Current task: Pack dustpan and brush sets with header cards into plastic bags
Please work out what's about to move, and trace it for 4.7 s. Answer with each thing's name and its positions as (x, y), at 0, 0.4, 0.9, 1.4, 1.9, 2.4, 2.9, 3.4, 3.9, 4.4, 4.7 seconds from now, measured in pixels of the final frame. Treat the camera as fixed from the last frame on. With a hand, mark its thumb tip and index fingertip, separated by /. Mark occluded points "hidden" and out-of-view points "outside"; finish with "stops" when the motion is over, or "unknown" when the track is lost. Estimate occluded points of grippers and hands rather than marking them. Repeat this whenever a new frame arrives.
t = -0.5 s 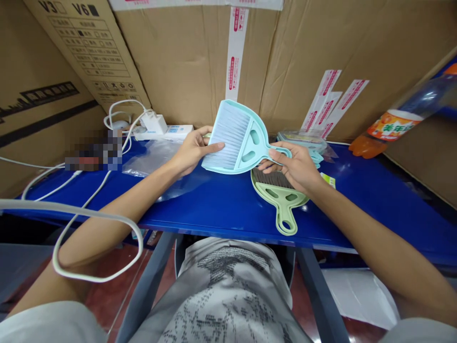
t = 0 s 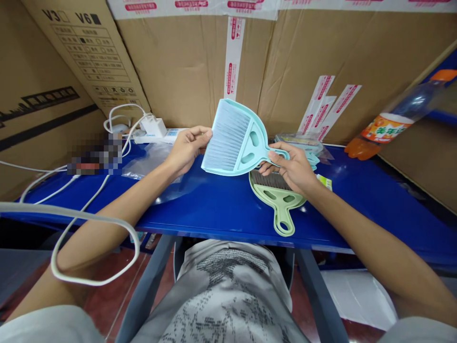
light blue dustpan and brush set: (239, 141) (245, 131) (247, 132) (244, 135) (242, 141) (238, 144) (211, 196) (216, 191) stops
green dustpan and brush set: (278, 193) (278, 193) (278, 193) (278, 193) (278, 193) (278, 193) (278, 193) (278, 193) (279, 196) (265, 153) (235, 150)
left hand: (217, 132)/(214, 137) (218, 136)/(216, 141) (229, 157)/(219, 144) (215, 132)/(212, 150) (226, 173)/(225, 132) (224, 144)/(220, 134) (216, 178)/(225, 170) (229, 198)/(245, 177) (234, 195)/(237, 169) (217, 134)/(239, 149) (214, 133)/(224, 149)
right hand: (266, 154)/(267, 151) (271, 149)/(274, 147) (271, 149)/(274, 147) (269, 151)/(272, 149) (266, 153)/(267, 152) (268, 155)/(262, 154) (262, 159)/(265, 167) (262, 165)/(262, 171) (268, 233)/(262, 198) (271, 185)/(255, 172) (255, 185)/(238, 185)

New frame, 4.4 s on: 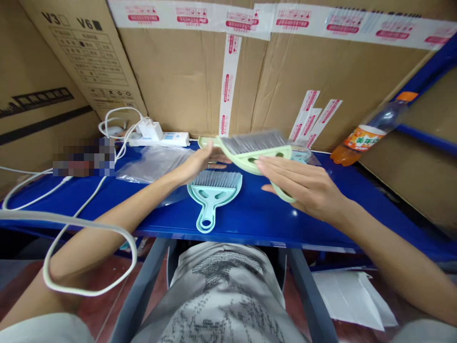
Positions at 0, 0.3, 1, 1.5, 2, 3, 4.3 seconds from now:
green dustpan and brush set: (258, 158) (231, 154) (240, 148) (238, 148) (241, 156) (274, 198) (271, 194)
left hand: (215, 140)/(234, 154) (211, 139)/(220, 153) (227, 160)/(224, 153) (229, 160)/(224, 151) (224, 157)/(224, 150) (216, 167)/(218, 167) (223, 196)/(234, 177)
right hand: (265, 188)/(250, 176) (250, 187)/(234, 188) (258, 164)/(250, 163) (256, 166)/(253, 163) (263, 161)/(261, 144) (285, 191)/(280, 181) (259, 196)/(250, 174)

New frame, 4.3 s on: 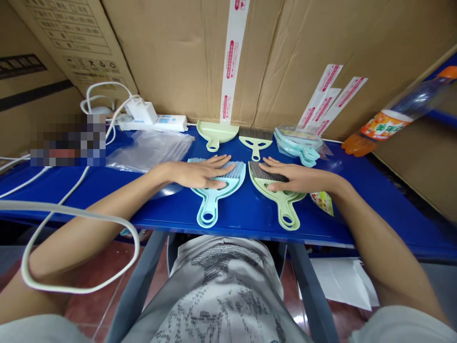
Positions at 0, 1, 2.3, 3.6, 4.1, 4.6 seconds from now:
light blue dustpan and brush set: (216, 186) (216, 186) (216, 186) (247, 126) (239, 154) (253, 150)
left hand: (225, 188)/(238, 167) (221, 167)/(227, 160) (170, 123)/(169, 119) (222, 124)/(227, 133) (227, 139)/(225, 144) (210, 119)/(213, 118)
right hand: (265, 189)/(255, 164) (268, 172)/(261, 162) (279, 153)/(267, 156) (242, 161)/(223, 155) (283, 138)/(264, 115) (270, 149)/(257, 136)

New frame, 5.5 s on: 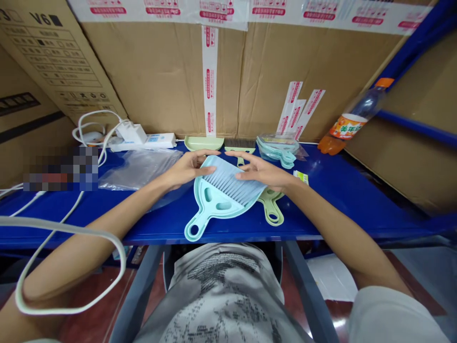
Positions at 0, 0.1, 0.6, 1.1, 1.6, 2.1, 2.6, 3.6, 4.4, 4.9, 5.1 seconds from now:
light blue dustpan and brush set: (223, 193) (221, 189) (207, 196) (210, 196) (204, 195) (201, 188) stops
yellow-green printed header card: (301, 181) (301, 181) (302, 190) (300, 185) (305, 175) (267, 170) (260, 172) (245, 194) (232, 164) (227, 149) (225, 158)
left hand: (220, 173)/(221, 155) (215, 171)/(216, 157) (195, 176)/(201, 166) (215, 203)/(229, 179) (213, 193)/(221, 176) (212, 205)/(229, 179) (218, 186)/(225, 171) (223, 179)/(218, 176) (211, 155)/(208, 156) (208, 156)/(211, 147) (211, 170)/(216, 159)
right hand: (233, 178)/(224, 153) (247, 160)/(243, 145) (294, 180)/(298, 172) (302, 175)/(302, 173) (297, 159)/(290, 153) (250, 157)/(258, 151) (252, 153)/(255, 135) (230, 184)/(227, 141) (243, 168)/(237, 147) (242, 166)/(243, 136) (247, 156)/(244, 156)

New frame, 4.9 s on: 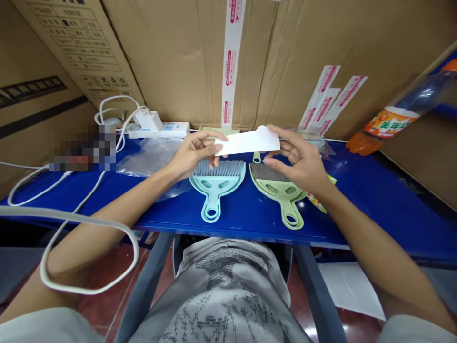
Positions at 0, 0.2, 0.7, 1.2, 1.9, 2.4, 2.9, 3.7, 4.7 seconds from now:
yellow-green printed header card: (247, 142) (244, 151) (219, 165) (216, 170) stops
yellow-green printed header card: (321, 194) (321, 194) (321, 194) (321, 194) (321, 194) (322, 192) (371, 164) (262, 202) (247, 157)
left hand: (225, 149)/(229, 139) (228, 164)/(233, 152) (200, 162)/(208, 159) (199, 166)/(202, 165) (206, 148)/(203, 152) (205, 146)/(201, 150) (205, 145)/(203, 148) (245, 196)/(247, 191) (230, 147)/(229, 146)
right hand: (262, 161)/(266, 128) (268, 151)/(264, 150) (241, 165)/(239, 163) (235, 172)/(234, 166) (320, 151)/(326, 153) (326, 177)/(328, 178) (330, 143)/(327, 136) (249, 193)/(241, 139) (274, 144)/(276, 147)

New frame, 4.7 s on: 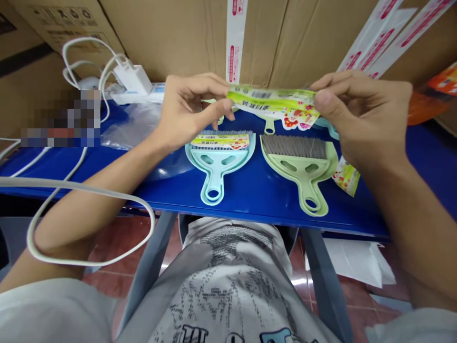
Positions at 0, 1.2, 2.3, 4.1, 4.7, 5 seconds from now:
light blue dustpan and brush set: (219, 157) (219, 157) (219, 157) hidden (290, 118) (285, 114)
yellow-green printed header card: (220, 141) (220, 141) (220, 141) hidden (316, 113) (307, 110)
yellow-green printed header card: (275, 103) (270, 118) (297, 148) (302, 149) stops
left hand: (238, 104)/(236, 105) (249, 104)/(251, 101) (244, 108)/(248, 119) unknown
right hand: (307, 98)/(307, 105) (282, 139)/(288, 92) (299, 138)/(289, 142) (299, 120)/(290, 122) (363, 50)/(309, 74) (318, 94)/(303, 83)

